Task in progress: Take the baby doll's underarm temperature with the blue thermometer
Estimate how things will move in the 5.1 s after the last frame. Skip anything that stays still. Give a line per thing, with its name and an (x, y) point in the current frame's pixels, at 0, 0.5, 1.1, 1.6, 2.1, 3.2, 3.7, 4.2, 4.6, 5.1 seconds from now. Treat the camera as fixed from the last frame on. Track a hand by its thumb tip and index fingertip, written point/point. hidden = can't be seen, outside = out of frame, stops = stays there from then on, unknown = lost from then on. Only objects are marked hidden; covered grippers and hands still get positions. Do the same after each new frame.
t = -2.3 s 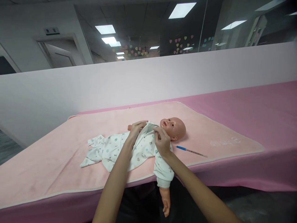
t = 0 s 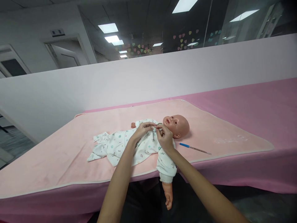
left hand: (154, 130)/(158, 126) (155, 131)/(157, 124) (144, 135)/(146, 130) (148, 135)/(146, 134) (147, 136)/(146, 133) (145, 136)/(146, 135) (144, 136)/(146, 135) (145, 135)/(145, 134) (147, 135)/(147, 134) (130, 143)/(135, 138)
right hand: (158, 130)/(156, 129) (157, 131)/(155, 129) (149, 135)/(147, 134) (149, 133)/(147, 134) (150, 133)/(148, 134) (150, 132)/(147, 133) (149, 132)/(147, 133) (150, 132)/(147, 133) (150, 132)/(147, 133) (153, 131)/(149, 130)

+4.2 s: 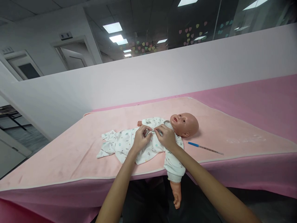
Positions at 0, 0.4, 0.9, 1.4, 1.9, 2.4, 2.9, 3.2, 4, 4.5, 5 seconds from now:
left hand: (152, 133)/(152, 131) (153, 133)/(154, 132) (136, 140)/(141, 136) (140, 140)/(145, 135) (145, 139)/(146, 135) (146, 139)/(146, 137) (145, 140)/(146, 138) stops
right hand: (156, 130)/(154, 131) (156, 130)/(153, 131) (160, 129)/(156, 128) (148, 139)/(146, 137) (150, 139)/(146, 137) (149, 135)/(146, 136) stops

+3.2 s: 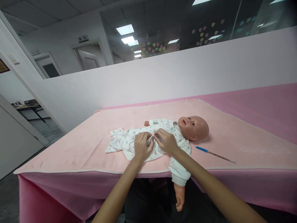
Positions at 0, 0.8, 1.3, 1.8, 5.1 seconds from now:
right hand: (155, 136)/(155, 137) (155, 136)/(155, 137) (155, 136)/(155, 137) (157, 136)/(155, 136) (164, 134)/(159, 132)

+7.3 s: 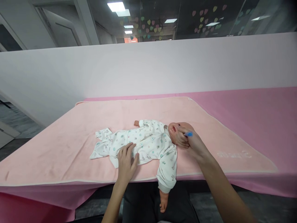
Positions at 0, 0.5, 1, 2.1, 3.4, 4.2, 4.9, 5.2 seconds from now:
blue-capped thermometer: (187, 133) (195, 126) (172, 140) (195, 153) (193, 154) stops
left hand: (137, 155)/(136, 145) (137, 154)/(137, 145) (137, 154)/(136, 145) (164, 138)/(167, 136) (157, 142)/(158, 139) (150, 143)/(151, 141) stops
right hand: (176, 126)/(188, 139) (190, 123)/(201, 136) (181, 121)/(192, 135) (203, 145)/(204, 148) (164, 139)/(161, 138) (154, 142)/(149, 140) stops

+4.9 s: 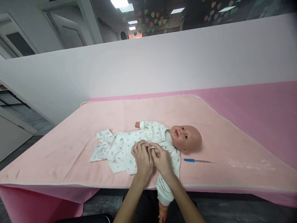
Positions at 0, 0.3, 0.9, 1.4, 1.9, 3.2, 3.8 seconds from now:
left hand: (148, 149)/(151, 148) (148, 149)/(151, 147) (148, 150)/(150, 149) (147, 151)/(148, 145) (147, 150)/(149, 148) (147, 153)/(149, 150) (147, 156)/(149, 153)

